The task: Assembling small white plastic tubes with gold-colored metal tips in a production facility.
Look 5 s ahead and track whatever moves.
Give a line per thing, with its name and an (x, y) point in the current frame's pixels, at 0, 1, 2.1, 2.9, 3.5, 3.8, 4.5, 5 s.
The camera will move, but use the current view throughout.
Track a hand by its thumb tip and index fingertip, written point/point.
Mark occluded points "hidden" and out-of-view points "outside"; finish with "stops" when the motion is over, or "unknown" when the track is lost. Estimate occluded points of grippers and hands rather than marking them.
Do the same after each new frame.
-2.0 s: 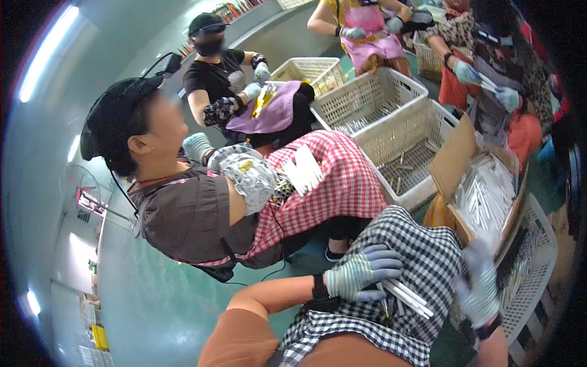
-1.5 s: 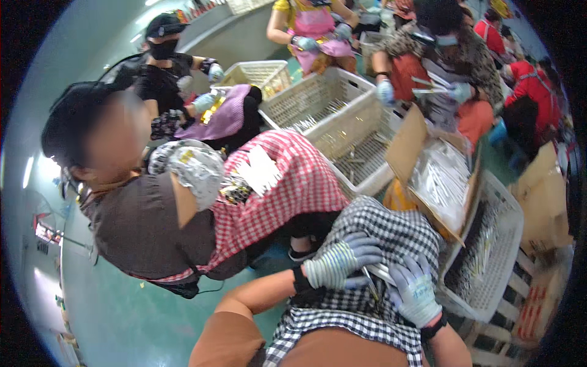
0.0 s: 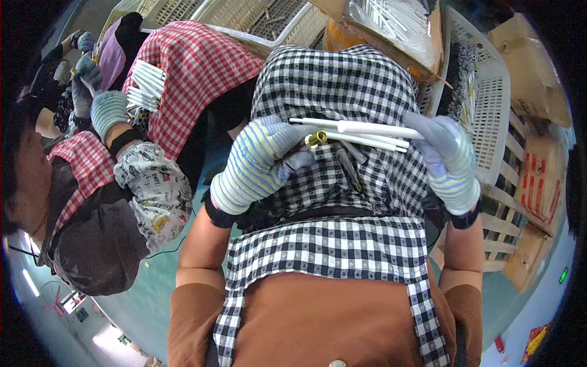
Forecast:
white plastic tube: (381, 130) (377, 161) (356, 201) (365, 192) stops
white plastic tube: (367, 142) (367, 142) (334, 138) (379, 92) (380, 144) (389, 163) (369, 188) (355, 206)
white plastic tube: (376, 139) (376, 139) (339, 133) (388, 90) (397, 135) (405, 166) (382, 213) (358, 234)
clear cap with gold metal tip: (315, 139) (310, 149) (315, 207) (319, 204) stops
clear cap with gold metal tip: (349, 171) (349, 171) (349, 171) (335, 156) (323, 145) (327, 157) (326, 210) (312, 207)
left hand: (311, 158)/(312, 132) (300, 157)/(317, 137) (310, 223)/(315, 198) (345, 169)/(341, 164) (307, 162)/(319, 137) (312, 168)/(327, 145) (315, 219)/(323, 197) (300, 213)/(304, 207)
right hand: (420, 141)/(410, 119) (385, 170)/(370, 145) (366, 168)/(363, 146) (403, 121)/(400, 106) (412, 157)/(398, 144) (416, 180)/(412, 158) (396, 224)/(389, 207) (410, 209)/(388, 191)

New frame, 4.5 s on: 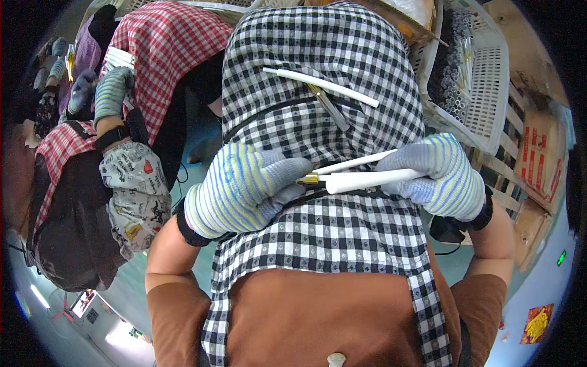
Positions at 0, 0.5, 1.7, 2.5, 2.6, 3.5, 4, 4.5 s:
white plastic tube: (357, 150) (341, 173) (356, 185) (355, 181) (356, 183) (354, 182) (360, 191) (364, 181)
white plastic tube: (374, 180) (346, 205) (370, 209) (362, 198) (361, 170) (362, 138) (366, 190) (374, 240)
clear cap with gold metal tip: (307, 179) (291, 175) (298, 183) (303, 182) (302, 182) (309, 181) (313, 191) (323, 186)
left hand: (296, 190)/(304, 164) (276, 183)/(284, 177) (293, 197)/(290, 175) (283, 195)/(286, 171) (282, 194)/(286, 169) (299, 196)/(293, 174) (303, 202)/(296, 181) (320, 189)/(313, 190)
right hand: (392, 192)/(383, 173) (407, 175)/(380, 153) (398, 196)/(394, 170) (394, 189)/(388, 178) (392, 189)/(390, 186) (376, 177)/(371, 177) (393, 195)/(386, 184) (411, 188)/(401, 168)

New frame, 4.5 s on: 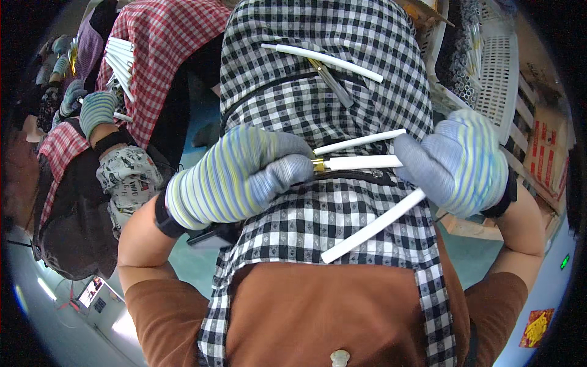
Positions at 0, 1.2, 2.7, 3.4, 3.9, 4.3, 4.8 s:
white plastic tube: (365, 162) (368, 155) (361, 133) stops
white plastic tube: (325, 59) (325, 59) (349, 6) (378, 72) (377, 105) (372, 147) (359, 151)
white plastic tube: (374, 227) (375, 214) (352, 31) (425, 76) (407, 117) (386, 183) (376, 125)
clear cap with gold metal tip: (316, 165) (315, 152) (285, 155) stops
clear cap with gold metal tip: (331, 83) (331, 83) (331, 83) (296, 80) (295, 102) (313, 140) (301, 143)
left hand: (313, 168)/(308, 171) (323, 160)/(317, 167) (309, 125)/(320, 95) (295, 99)/(296, 74) (294, 120)/(308, 92) (303, 153)/(309, 128) (288, 154)/(290, 131)
right hand: (416, 172)/(405, 149) (415, 157)/(400, 132) (374, 56)/(377, 51) (437, 101)/(431, 78) (429, 133)/(423, 103) (424, 171)/(415, 140) (399, 159)/(389, 160)

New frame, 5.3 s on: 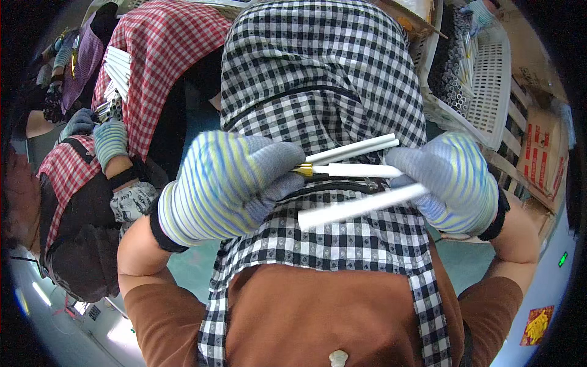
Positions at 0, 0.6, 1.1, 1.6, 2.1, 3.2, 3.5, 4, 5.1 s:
white plastic tube: (351, 147) (351, 147) (351, 147) (351, 147) (351, 147) (351, 147) (351, 147) (351, 147) (154, 47)
white plastic tube: (356, 153) (356, 153) (356, 153) (356, 153) (356, 153) (356, 153) (356, 153) (356, 153) (145, 57)
white plastic tube: (362, 171) (361, 150) (349, 155) (351, 188) (356, 166) (359, 92) (358, 74) (358, 74) (323, 91)
white plastic tube: (362, 206) (370, 175) (366, 126) (368, 223) (356, 178) (457, 28) (459, 49) (425, 40) (314, 115)
clear cap with gold metal tip: (290, 167) (290, 167) (290, 167) (290, 167) (290, 167) (290, 167) (290, 167) (290, 167) (240, 150)
clear cap with gold metal tip: (297, 173) (297, 173) (297, 173) (297, 173) (297, 173) (297, 173) (297, 173) (297, 173) (235, 159)
clear cap with gold metal tip: (303, 170) (308, 159) (303, 179) (298, 199) (296, 178) (432, 62) (423, 57) (412, 50) hidden
left hand: (294, 187)/(291, 161) (298, 165)/(303, 154) (274, 177)/(275, 155) (285, 205)/(297, 195) (263, 167)/(272, 149) (398, 102)/(391, 28) (317, 111)/(337, 64) (300, 132)/(316, 119) (169, 112)/(203, 69)
right hand: (403, 185)/(389, 158) (401, 153)/(387, 129) (375, 164)/(367, 147) (397, 185)/(396, 174) (397, 168)/(390, 155) (431, 62)/(415, 49) (444, 74)/(438, 76) (418, 56)/(420, 59) (366, 125)/(356, 102)

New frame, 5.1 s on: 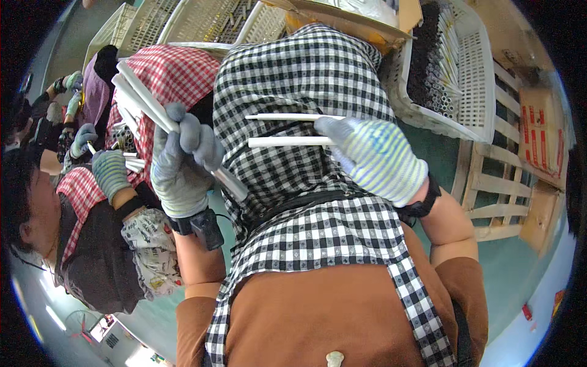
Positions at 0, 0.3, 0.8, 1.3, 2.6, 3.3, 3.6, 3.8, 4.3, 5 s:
white plastic tube: (149, 96) (199, 51) (438, 71) (479, 130) hidden hidden hidden hidden hidden hidden
white plastic tube: (142, 105) (196, 54) (446, 79) (482, 137) hidden hidden hidden hidden hidden hidden
white plastic tube: (292, 117) (306, 108) (321, 122) (330, 131) (334, 128) (338, 124) (338, 126) (338, 126) (341, 128) (314, 112)
white plastic tube: (292, 141) (313, 119) (319, 120) (324, 121) (327, 119) (332, 115) (333, 118) (333, 117) (335, 118) (319, 108)
clear cap with gold metal tip: (223, 174) (290, 152) (440, 134) (474, 133) hidden hidden hidden hidden hidden hidden
clear cap with gold metal tip: (218, 181) (286, 154) (445, 141) (479, 142) hidden hidden hidden hidden hidden hidden
left hand: (164, 144)/(188, 111) (222, 99)/(234, 73) (401, 116)/(414, 72) (305, 118)/(300, 85) (307, 113)/(306, 92) (308, 112)/(309, 92) (310, 116)/(311, 95) (312, 115)/(313, 94) (318, 122)/(314, 100) outside/(210, 3)
right hand: (341, 143)/(327, 123) (329, 145)/(332, 118) (392, 122)/(386, 100) (478, 120)/(476, 124) (457, 131)/(457, 130) (462, 96)/(456, 86) (465, 112)/(460, 103) (465, 110)/(464, 101) (461, 116)/(460, 107) (395, 55)/(391, 22)

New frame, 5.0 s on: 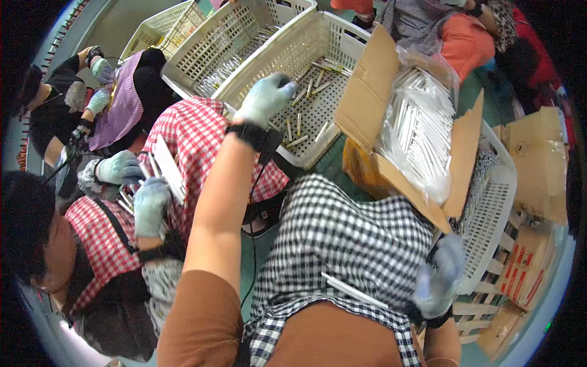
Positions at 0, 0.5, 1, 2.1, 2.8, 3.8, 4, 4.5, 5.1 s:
bunch of clear gold-tipped caps: hidden (317, 83) (346, 81) (339, 85) (354, 106) (348, 126) (331, 108) (291, 104) (280, 164)
left hand: (297, 89)/(291, 86) (323, 93)/(302, 80) (333, 87)/(332, 81) (330, 92)/(328, 86) (346, 108)/(345, 108) (335, 142)/(332, 142) (324, 132)/(320, 128) (304, 107)/(305, 86) (283, 187)/(317, 134)
right hand: (425, 267)/(438, 251) (411, 234)/(426, 201) (417, 223)/(432, 197) (412, 211)/(421, 188) (413, 226)/(421, 201) (410, 213)/(417, 188) (413, 211)/(417, 189) (402, 241)/(403, 219) (399, 266)/(401, 256)

